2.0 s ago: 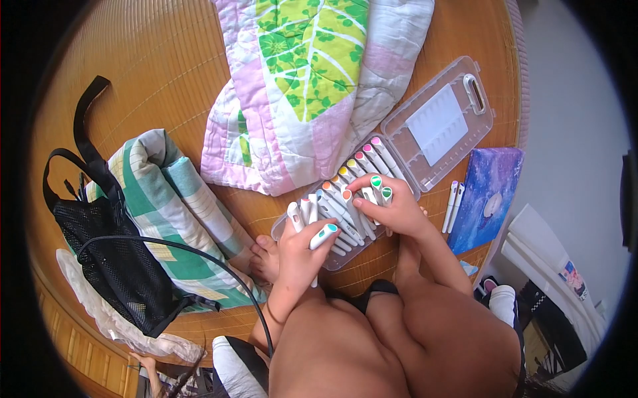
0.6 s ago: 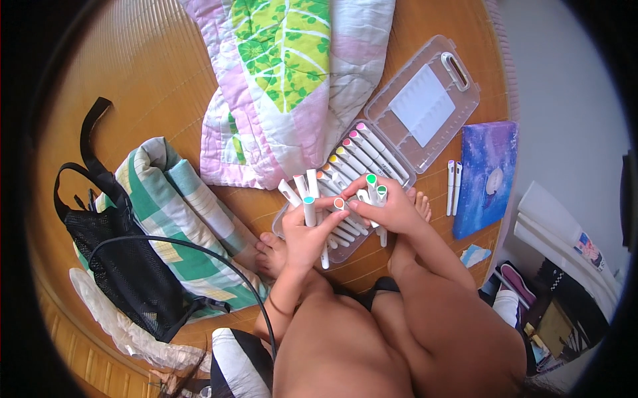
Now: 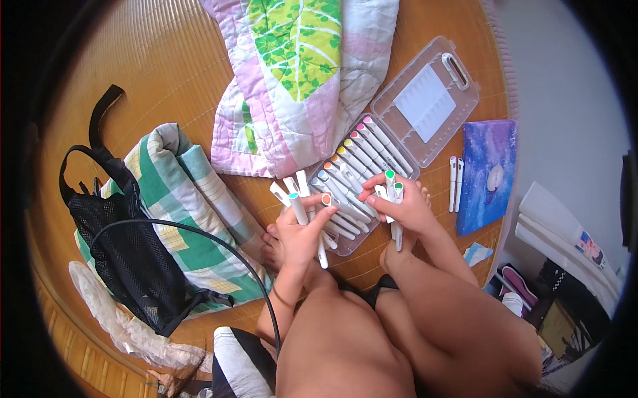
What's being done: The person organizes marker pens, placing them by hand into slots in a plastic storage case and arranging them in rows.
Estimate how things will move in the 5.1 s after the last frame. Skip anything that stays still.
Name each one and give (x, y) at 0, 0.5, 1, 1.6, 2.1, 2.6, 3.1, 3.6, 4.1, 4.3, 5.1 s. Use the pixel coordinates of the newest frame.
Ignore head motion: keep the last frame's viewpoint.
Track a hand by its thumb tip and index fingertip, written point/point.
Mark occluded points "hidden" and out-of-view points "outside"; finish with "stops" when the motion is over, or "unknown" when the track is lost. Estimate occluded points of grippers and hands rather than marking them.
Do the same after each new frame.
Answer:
bunch of white markers with mixed caps: (300, 204) (304, 206) (303, 203) (324, 201) (320, 193) stops
bunch of green-capped markers: (393, 192) (377, 192) (372, 188) (400, 134) (402, 148) (405, 136) (403, 142) (405, 148) (405, 141) (405, 142) (408, 161)
coral-capped white marker: (326, 202) (332, 205) (330, 198) (355, 201) (351, 190) stops
left hand: (332, 209)/(323, 198) (339, 212)/(329, 199) (335, 205)/(328, 196) (354, 206)/(348, 195) (353, 196)/(346, 183) (350, 192)/(342, 181) stops
right hand: (368, 197)/(365, 186) (365, 195)/(367, 184) (360, 197)/(360, 187) (388, 139)/(366, 125) (386, 144)/(366, 128) (382, 133)/(375, 127) (383, 142)/(358, 130) (382, 144)/(363, 133) (380, 143)/(363, 134) (380, 143)/(363, 134) (390, 161)/(375, 154)

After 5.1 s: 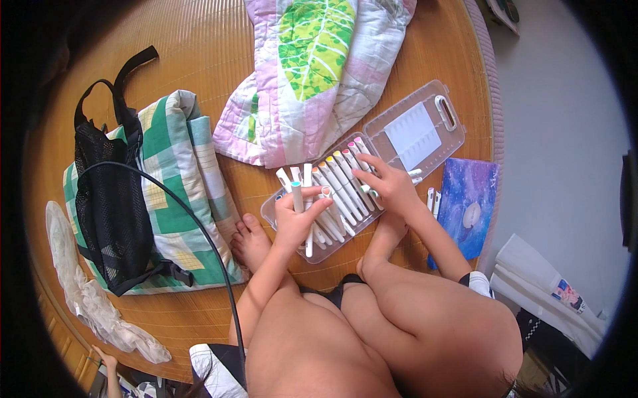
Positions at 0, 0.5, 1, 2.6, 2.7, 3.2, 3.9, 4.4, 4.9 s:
bunch of white markers with mixed caps: (298, 194) (298, 194) (298, 195) (300, 190) (299, 190) (299, 190) (299, 191) (290, 199) (280, 202)
bunch of green-capped markers: (388, 182) (396, 197) (374, 189) (388, 161) (388, 162) (372, 159) (370, 158) (344, 8) (357, 161)
coral-capped white marker: (327, 196) (326, 196) (326, 195) (327, 189) (326, 189) (326, 190) (327, 191) (310, 198) (298, 202)
magenta-capped white marker: (362, 158) (362, 158) (362, 158) hidden hidden hidden hidden (342, 63) (329, 72)
rose-red-capped white marker: (357, 167) (357, 167) (357, 167) (367, 96) stops
left hand: (327, 200)/(322, 191) (327, 201)/(323, 190) (328, 201)/(322, 190) (329, 194)/(321, 183) (330, 195)/(321, 184) (329, 195)/(323, 186) (328, 196)/(323, 186) (313, 203)/(311, 191) (302, 208)/(301, 195)
right hand: (371, 180)/(358, 170) (378, 199)/(374, 192) (366, 193)/(372, 181) (363, 158)/(356, 145) (362, 158)/(357, 146) (353, 152)/(353, 142) (356, 158)/(366, 149) (332, 26)/(348, 24) (343, 163)/(346, 153)

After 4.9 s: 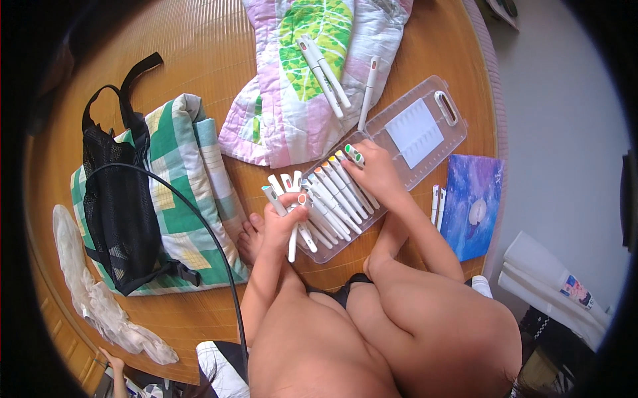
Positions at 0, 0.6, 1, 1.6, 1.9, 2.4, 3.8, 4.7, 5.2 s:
bunch of green-capped markers: (359, 159) (367, 176) (380, 166) (384, 157) (366, 180) (382, 165) (373, 175) (369, 186) (373, 191)
pale-yellow-capped white marker: (359, 181) (348, 171) (366, 149) (365, 147) (370, 152) stops
yellow-capped white marker: (352, 185) (352, 185) (352, 185) (352, 185) (344, 173) (362, 149) (370, 166) stops
peach-capped white marker: (346, 191) (346, 191) (346, 191) (346, 191) (346, 191) (346, 191) (355, 158) (363, 170) (363, 170)
orange-capped white marker: (340, 197) (340, 197) (340, 197) (340, 197) (340, 197) (340, 197) (340, 197) (348, 173) (349, 164)
right hand: (346, 161)/(349, 152) (356, 176)/(357, 168) (371, 162)/(373, 156) (373, 156)/(377, 153) (351, 179)/(353, 171) (369, 166)/(373, 156) (360, 171)/(368, 168) (352, 188)/(358, 178) (357, 183)/(356, 174)

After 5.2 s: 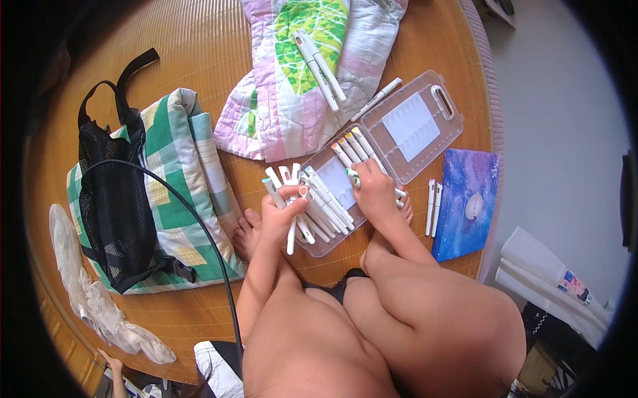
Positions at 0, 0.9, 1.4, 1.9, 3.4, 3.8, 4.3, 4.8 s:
bunch of white markers with mixed caps: (283, 194) (279, 192) (266, 209) (291, 229) (291, 210) stops
bunch of green-capped markers: (370, 186) (346, 196) (335, 205) (346, 202) (372, 196) (374, 195) (368, 99) (339, 114)
coral-capped white marker: (303, 194) (315, 192) (314, 209) (326, 200) (341, 171) (342, 170) (349, 178) (349, 178)
magenta-capped white marker: (324, 66) (324, 66) (324, 66) (324, 66) (324, 66) (324, 66) (324, 66) (308, 92)
orange-capped white marker: (345, 158) (355, 172) stops
left hand: (306, 200)/(305, 188) (293, 189)/(298, 180) (287, 204)/(286, 196) (310, 237)/(316, 245) (311, 213)/(317, 205) stops
right hand: (354, 178)/(353, 169) (328, 207)/(329, 189) (326, 214)/(330, 199) (330, 212)/(336, 196) (353, 188)/(348, 172) (352, 186)/(348, 171) (342, 102)/(351, 91) (320, 123)/(330, 114)

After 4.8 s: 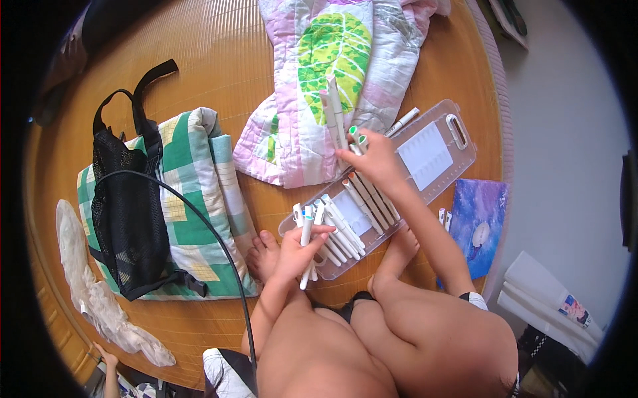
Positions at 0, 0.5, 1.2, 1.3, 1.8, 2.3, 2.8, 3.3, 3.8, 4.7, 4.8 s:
bunch of white markers with mixed caps: (306, 233) (307, 234) (292, 236) (293, 237) (289, 233) (297, 233) (305, 232) (274, 244) (277, 244) (295, 240) (296, 241)
bunch of green-capped markers: (359, 142) (380, 165) (386, 128) (409, 118) (428, 107) (433, 130) (392, 199) (365, 212) (344, 228) (368, 225) (366, 226)
pink-capped white marker: (336, 109) (350, 152) (333, 113) stops
magenta-capped white marker: (330, 119) (344, 124) (345, 110) stops
rose-red-capped white marker: (400, 124) (400, 124) (400, 124) (400, 124) (402, 130) (398, 138) (360, 231) (293, 223) (292, 224) (322, 223) (322, 224)
left hand: (324, 235)/(330, 228) (325, 237)/(333, 230) (309, 237)/(314, 226) (311, 238)/(316, 228) (308, 234)/(313, 225) (314, 234)/(316, 221) (337, 241)/(334, 218) (296, 240)/(296, 231) (297, 241)/(298, 229) (316, 240)/(314, 229) (318, 241)/(317, 230)
right hand: (339, 150)/(349, 141) (352, 171)/(354, 160) (361, 135)/(368, 119) (387, 124)/(399, 113) (409, 110)/(424, 103) (413, 115)/(416, 106) (371, 234)/(354, 205) (351, 225)/(357, 204) (337, 233)/(346, 217) (341, 238)/(350, 219) (341, 239)/(350, 223)

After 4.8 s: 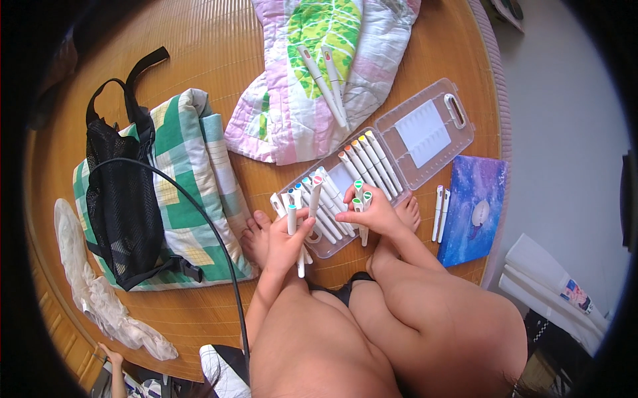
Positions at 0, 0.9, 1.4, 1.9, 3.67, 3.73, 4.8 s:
bunch of green-capped markers: (362, 203) (359, 242) (405, 183) (377, 204) (374, 240) (375, 236) (378, 211)
right hand: (336, 218)/(345, 201) (345, 264)/(347, 256) (383, 183)/(385, 180) (352, 200)/(362, 195) (358, 249)/(358, 239) (356, 244)/(357, 234) (370, 207)/(374, 197)

